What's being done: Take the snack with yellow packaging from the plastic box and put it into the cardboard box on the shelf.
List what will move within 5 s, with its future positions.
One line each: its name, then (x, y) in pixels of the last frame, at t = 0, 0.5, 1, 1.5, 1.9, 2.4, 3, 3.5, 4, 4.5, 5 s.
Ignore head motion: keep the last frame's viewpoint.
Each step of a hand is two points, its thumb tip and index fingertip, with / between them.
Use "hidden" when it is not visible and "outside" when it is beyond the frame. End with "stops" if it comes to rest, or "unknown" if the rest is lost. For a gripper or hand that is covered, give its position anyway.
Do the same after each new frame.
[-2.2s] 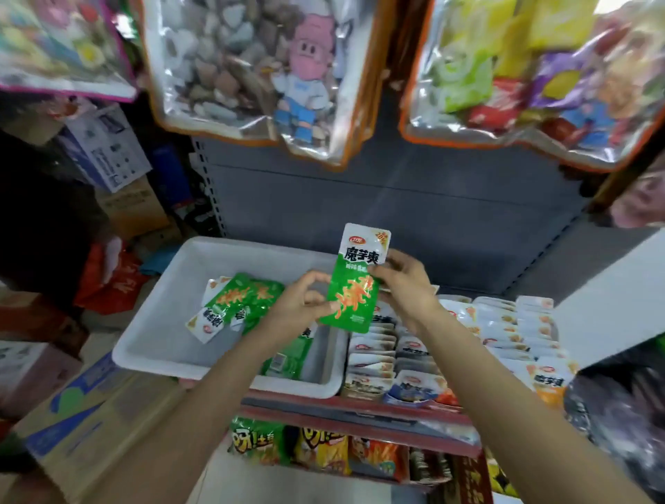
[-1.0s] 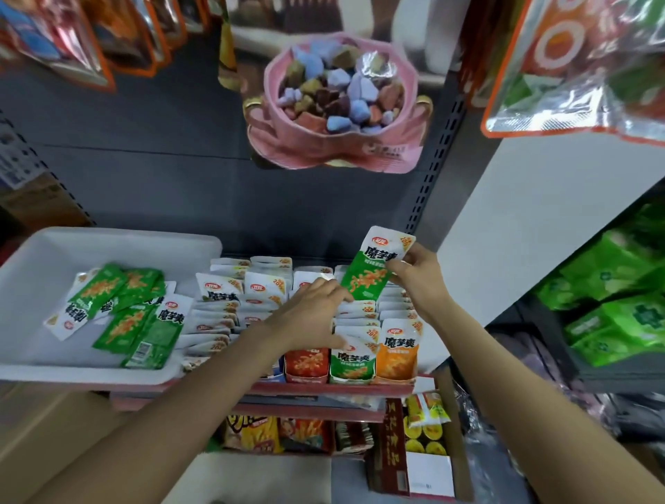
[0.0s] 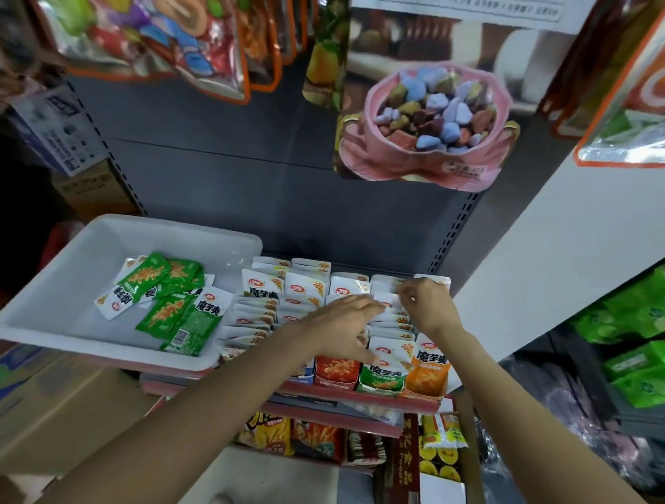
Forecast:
green konjac snack packet: (168, 312) (168, 312) (168, 312) (179, 298) (167, 271) (328, 251) (443, 260) (408, 286) (394, 294) hidden hidden
left hand: (381, 353)/(388, 297) (214, 275)/(220, 267) (157, 314)/(157, 316) (156, 311)/(166, 306) (139, 287)/(150, 275) (302, 294)/(315, 258) (399, 366)/(391, 289) (387, 352)/(398, 298) (383, 350)/(389, 289) (359, 336)/(369, 289) (171, 290)/(176, 287)
right hand: (410, 291)/(398, 297) (247, 260)/(234, 254) (169, 316)/(170, 323) (189, 327)/(195, 316) (183, 262)/(210, 235) (328, 243)/(325, 243) (447, 259)/(447, 252) (413, 280)/(413, 280) (413, 280)/(400, 275) (375, 274)/(364, 262) (183, 276)/(187, 266)

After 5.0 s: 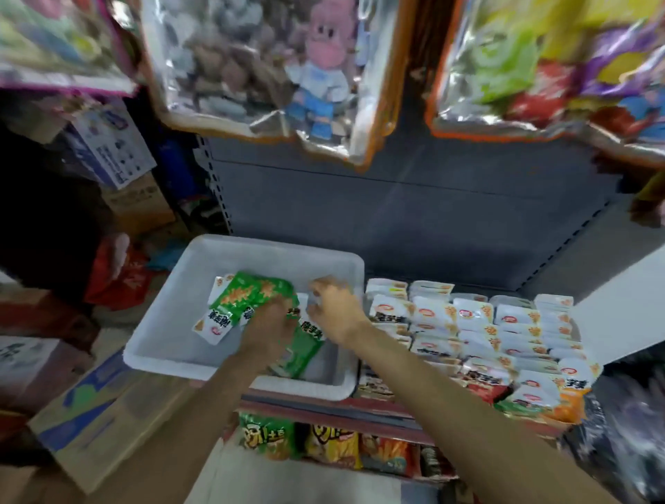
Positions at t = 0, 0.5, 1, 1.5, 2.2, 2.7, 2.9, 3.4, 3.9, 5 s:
green konjac snack packet: (300, 347) (300, 344) (316, 294) (514, 272) (577, 268) (533, 300) (527, 299) (513, 309) hidden hidden
left hand: (289, 314)/(290, 310) (285, 355)/(272, 353) (311, 330)/(315, 307) (492, 336)/(477, 277) (552, 345)/(523, 312) (532, 393)/(530, 317) (532, 391)/(530, 319) (532, 389)/(521, 313) (500, 339)/(498, 306) (272, 331)/(281, 328)
right hand: (313, 302)/(310, 290) (304, 340)/(302, 347) (324, 290)/(319, 284) (535, 278)/(572, 242) (612, 280)/(631, 251) (564, 296)/(561, 280) (563, 289)/(554, 284) (543, 298)/(522, 297) (500, 294)/(483, 281) (285, 325)/(286, 334)

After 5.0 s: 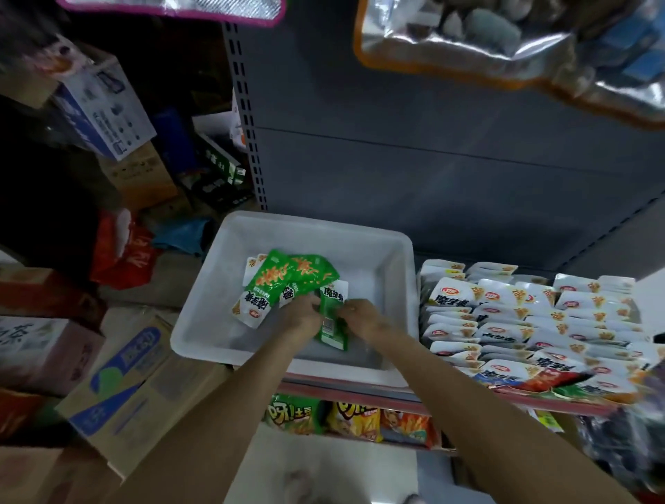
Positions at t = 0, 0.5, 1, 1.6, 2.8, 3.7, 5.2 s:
green konjac snack packet: (334, 315) (427, 247) (661, 255) (595, 280) hidden hidden hidden
green konjac snack packet: (264, 288) (264, 288) (264, 288) (264, 288) (264, 288) (267, 283) outside
left hand: (320, 314)/(327, 311) (432, 290)/(429, 268) (606, 313)/(596, 279) (647, 357)/(606, 297) (392, 291)/(384, 275) (260, 304)/(246, 284) (614, 299)/(601, 283)
right hand: (333, 308)/(333, 317) (433, 249)/(428, 246) outside (622, 282)/(619, 268) (424, 276)/(410, 272) (288, 309)/(297, 269) outside

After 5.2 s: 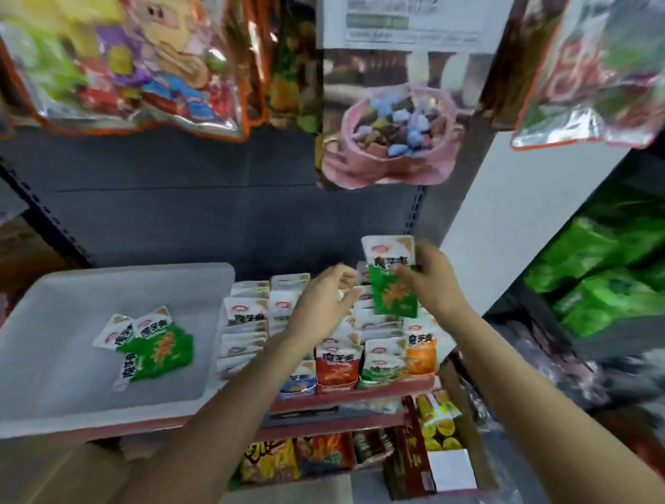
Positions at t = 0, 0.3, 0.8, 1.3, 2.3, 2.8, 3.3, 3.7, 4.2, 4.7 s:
green konjac snack packet: (392, 275) (396, 256) (384, 266) (374, 279) hidden hidden hidden hidden hidden hidden
green konjac snack packet: (160, 340) (160, 340) (160, 340) (160, 340) (160, 340) (167, 342) (219, 291) (352, 258) (376, 284) (370, 300)
left hand: (358, 286)/(355, 274) (352, 305)/(363, 291) (352, 308)/(366, 300) (353, 308)/(364, 297) (107, 348)/(116, 360) (133, 357)/(138, 354) (183, 318)/(173, 311) (309, 291)/(311, 271) (363, 281)/(361, 272) (355, 295)/(354, 297)
right hand: (390, 267)/(393, 256) (402, 253)/(409, 239) (388, 260)/(391, 247) (386, 291)/(376, 288) (151, 354)/(151, 355) (169, 353)/(157, 342) (200, 284)/(205, 288) (357, 260)/(359, 259) (390, 291)/(396, 289) (390, 294)/(390, 292)

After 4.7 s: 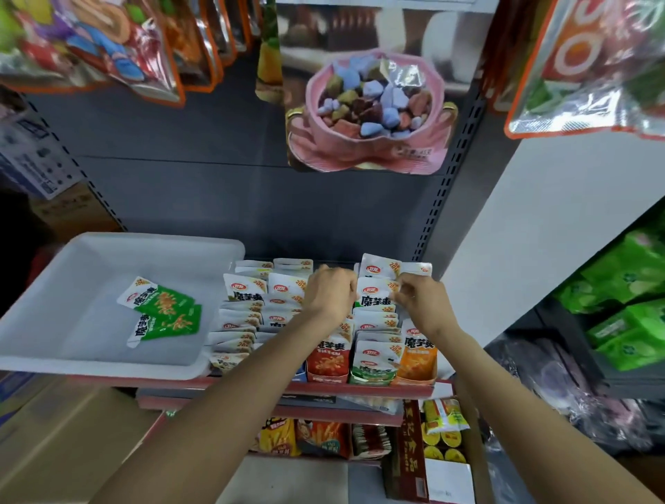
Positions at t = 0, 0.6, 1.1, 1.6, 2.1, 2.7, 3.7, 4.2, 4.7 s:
green konjac snack packet: (164, 326) (164, 326) (164, 326) (165, 326) (166, 290) (369, 265) (372, 298) hidden hidden
left hand: (355, 288)/(354, 290) (197, 284)/(203, 278) (127, 324)/(132, 324) (133, 314)/(128, 324) (128, 268)/(130, 268) (355, 248)/(348, 253) (357, 286)/(356, 283) (280, 269)/(283, 260) (142, 302)/(140, 310)
right hand: (392, 292)/(393, 290) (224, 278)/(215, 269) (151, 334)/(163, 313) (158, 336)/(172, 328) (151, 271)/(161, 281) (381, 240)/(389, 263) (392, 291)/(388, 290) (308, 275)/(301, 260) (156, 307)/(163, 292)

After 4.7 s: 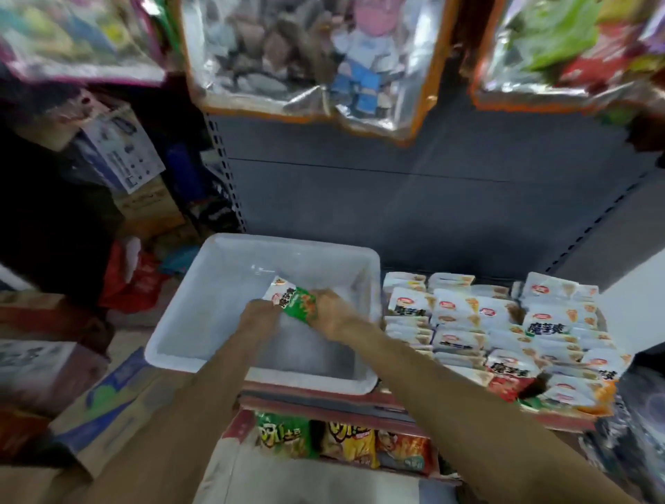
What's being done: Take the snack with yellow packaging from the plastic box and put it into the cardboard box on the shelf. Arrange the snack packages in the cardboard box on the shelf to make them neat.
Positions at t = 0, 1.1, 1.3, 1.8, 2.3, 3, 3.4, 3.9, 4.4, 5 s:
green konjac snack packet: (292, 299) (361, 282) (451, 283) (562, 298) (533, 313) (523, 328) hidden hidden hidden hidden
left hand: (287, 308)/(279, 315) (347, 284)/(350, 286) (444, 284)/(448, 285) (579, 295)/(573, 300) (567, 300)/(572, 294) (534, 317)/(548, 315) (588, 326)/(590, 308) (622, 368)/(609, 309) (616, 366)/(609, 318) (627, 398)/(610, 357)
right hand: (309, 315)/(308, 299) (375, 280)/(377, 259) (475, 287)/(486, 285) (611, 300)/(649, 315) (589, 313)/(585, 308) (574, 329)/(563, 332) (625, 340)/(613, 325) (612, 367)/(603, 320) (616, 374)/(608, 332) (610, 322)/(597, 280)

